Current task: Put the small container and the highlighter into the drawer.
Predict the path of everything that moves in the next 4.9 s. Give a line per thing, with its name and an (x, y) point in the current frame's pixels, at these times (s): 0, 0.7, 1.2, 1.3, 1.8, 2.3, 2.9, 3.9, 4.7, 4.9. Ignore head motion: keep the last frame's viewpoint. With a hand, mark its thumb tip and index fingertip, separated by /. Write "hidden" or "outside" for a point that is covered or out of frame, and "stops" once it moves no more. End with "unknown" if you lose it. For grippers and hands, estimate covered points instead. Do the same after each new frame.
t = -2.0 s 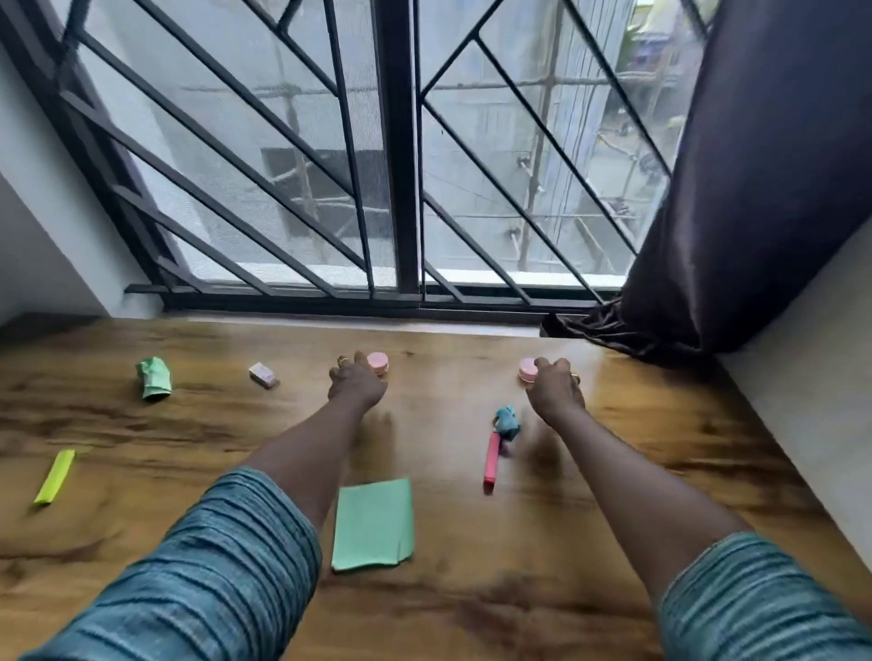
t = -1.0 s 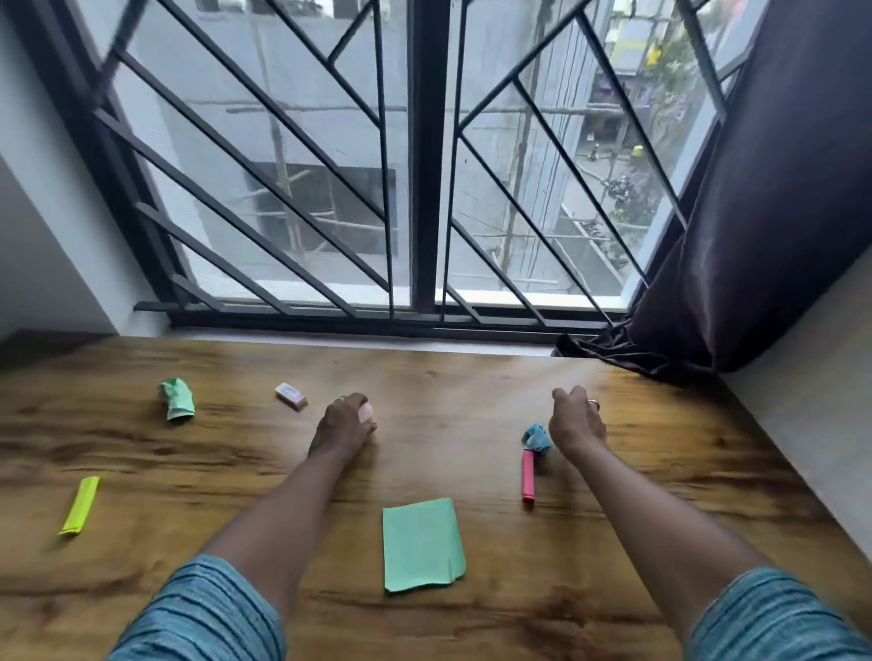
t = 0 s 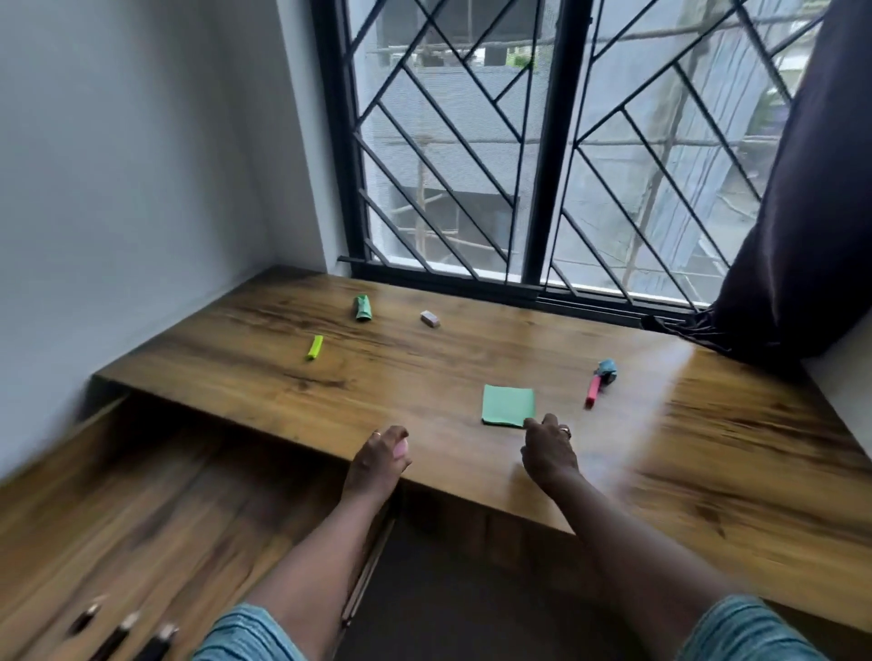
small round pink container: (399, 447) (130, 551) (36, 556) (28, 557) (18, 562) (14, 575) hidden hidden hidden hidden
small round pink container: hidden (261, 510) (135, 530) (119, 536) (69, 558) (27, 599) stops
left hand: (409, 458)/(406, 431) (131, 565)/(142, 534) (36, 565)/(32, 546) (28, 567)/(25, 546) (18, 571)/(15, 552) (10, 584)/(21, 555) (11, 588)/(28, 553) (388, 630)/(397, 590) (456, 441)/(457, 428) (454, 418)/(454, 407)
right hand: (535, 440)/(528, 427) (257, 505)/(259, 492) (132, 542)/(133, 515) (117, 543)/(117, 517) (54, 575)/(73, 533) (4, 612)/(37, 570) outside/(45, 556) (403, 638)/(436, 612) (544, 468)/(548, 451) (574, 422)/(570, 416)

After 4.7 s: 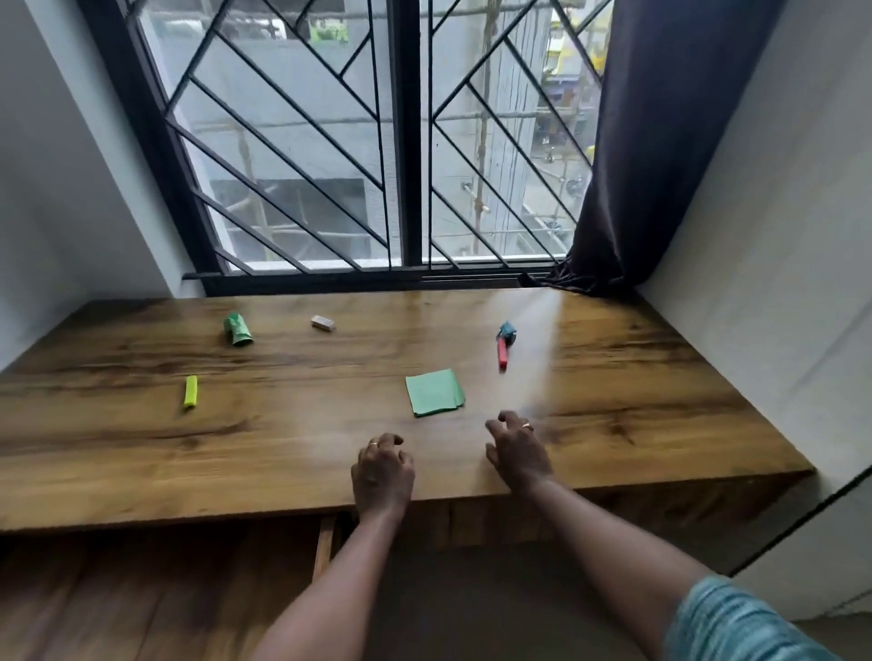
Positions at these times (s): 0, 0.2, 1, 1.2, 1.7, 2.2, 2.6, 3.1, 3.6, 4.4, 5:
yellow highlighter: (191, 391) (191, 391) (191, 391) (195, 390) (206, 387) (181, 531) outside outside outside outside outside
pink highlighter: (501, 352) (501, 352) (454, 340) (431, 334) (419, 354) (367, 442) (250, 560) outside outside outside outside
left hand: (401, 446)/(396, 432) (389, 422)/(385, 411) (238, 368)/(214, 370) (215, 375)/(184, 377) (201, 394)/(192, 396) (189, 529)/(168, 533) outside outside outside outside outside
right hand: (491, 441)/(488, 424) (501, 389)/(494, 385) (455, 348)/(456, 346) (432, 347)/(434, 340) (423, 373)/(423, 361) (383, 465)/(374, 447) (267, 596)/(261, 567) outside outside outside outside

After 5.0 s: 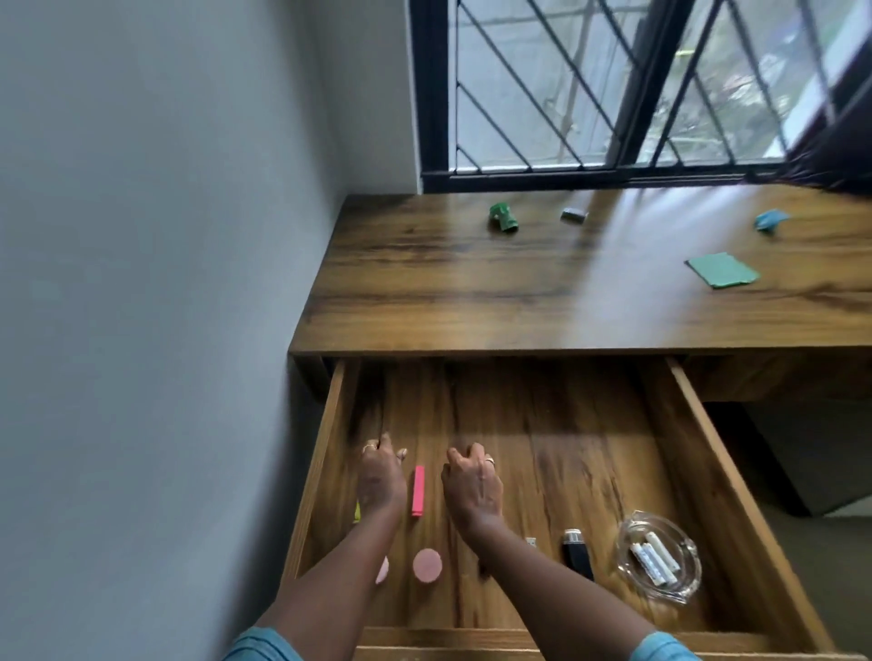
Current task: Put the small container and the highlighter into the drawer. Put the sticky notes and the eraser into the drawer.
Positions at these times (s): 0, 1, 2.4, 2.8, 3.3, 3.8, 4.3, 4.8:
green sticky note pad: (721, 270) (721, 270) (701, 231) (686, 219) (687, 220) (720, 261) (710, 329) (608, 448)
white eraser: (574, 215) (574, 215) (574, 215) (574, 215) (598, 230) (629, 248) (654, 335) (524, 483)
left hand: (395, 453)/(381, 429) (766, 373)/(738, 359) (632, 229)/(611, 232) (592, 214)/(561, 219) (577, 212)/(566, 208) (630, 255)/(610, 243) (645, 347)/(621, 325) (521, 490)/(489, 462)
right hand: (450, 459)/(447, 451) (866, 390)/(864, 379) (720, 231)/(711, 229) (699, 222)/(695, 219) (700, 228)/(697, 224) (724, 273)/(717, 266) (706, 363)/(686, 335) (609, 482)/(591, 454)

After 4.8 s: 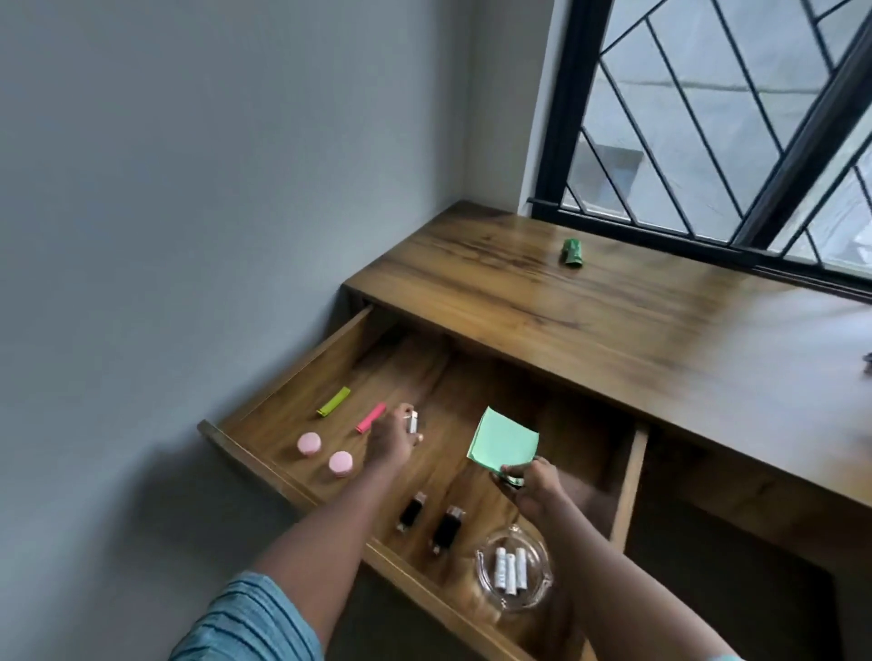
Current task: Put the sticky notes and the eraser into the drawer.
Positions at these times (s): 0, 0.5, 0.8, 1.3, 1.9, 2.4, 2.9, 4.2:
green sticky note pad: (503, 442) (464, 441) (458, 437) (446, 443) (416, 460) (416, 460) (416, 460) hidden
white eraser: (413, 421) (406, 417) (411, 417) (400, 415) (360, 434) (360, 434) (360, 434) hidden
wooden drawer: (422, 470) (422, 470) (422, 470) (422, 470) (422, 470) (412, 471) (431, 443) (481, 371)
left hand: (420, 436)/(411, 407) (409, 432)/(402, 412) (415, 436)/(409, 413) (409, 431)/(409, 405) (343, 446)/(344, 438) (335, 512)/(323, 525) (374, 470)/(368, 481) (463, 342)/(471, 355)
right hand: (501, 479)/(507, 456) (465, 478)/(473, 475) (471, 462)/(482, 465) (473, 472)/(475, 479) (437, 523)/(439, 523) (399, 627)/(395, 608) (430, 575)/(425, 559) (509, 425)/(508, 426)

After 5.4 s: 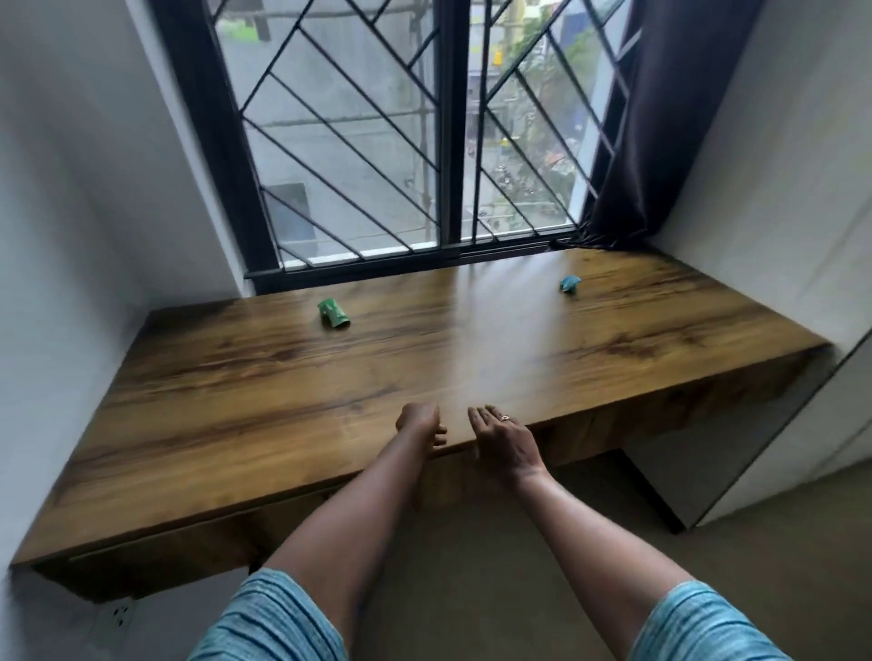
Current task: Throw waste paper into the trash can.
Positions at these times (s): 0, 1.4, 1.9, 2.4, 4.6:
crumpled green paper: (332, 312) (332, 312) (326, 306) (335, 315) outside
crumpled blue paper: (568, 284) hidden (466, 285) (427, 303) outside
left hand: (433, 411)/(444, 421) (491, 292)/(493, 295) (359, 300)/(329, 288) (344, 318)/(325, 306) outside
right hand: (481, 445)/(474, 414) (561, 280)/(557, 283) (469, 288)/(462, 293) (435, 312)/(421, 306) outside

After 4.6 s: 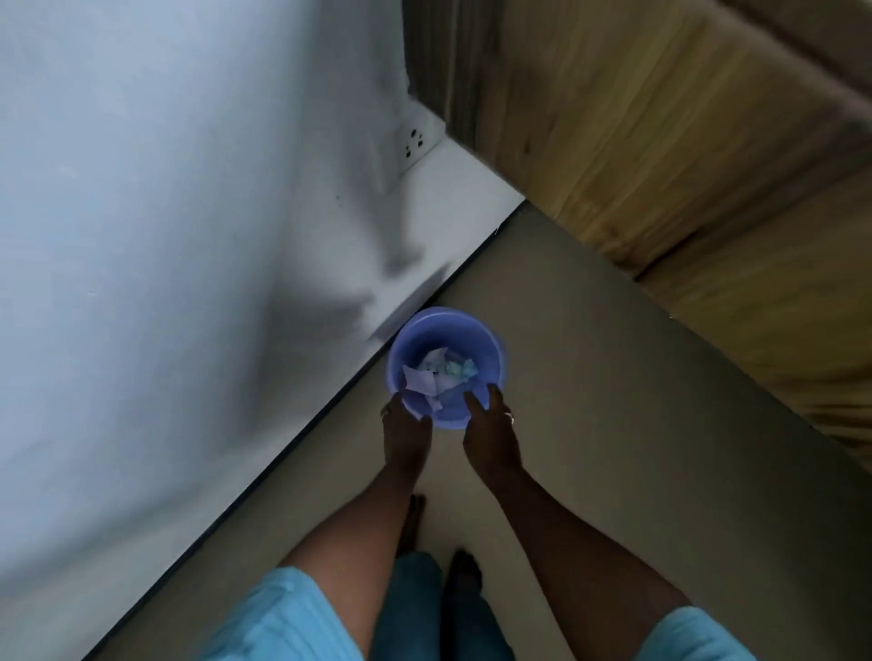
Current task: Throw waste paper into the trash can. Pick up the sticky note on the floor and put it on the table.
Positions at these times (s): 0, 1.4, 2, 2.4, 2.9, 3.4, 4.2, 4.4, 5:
left hand: (426, 409)/(427, 411) outside outside outside outside outside outside outside unknown
right hand: (474, 419)/(466, 382) outside outside outside outside outside outside outside unknown

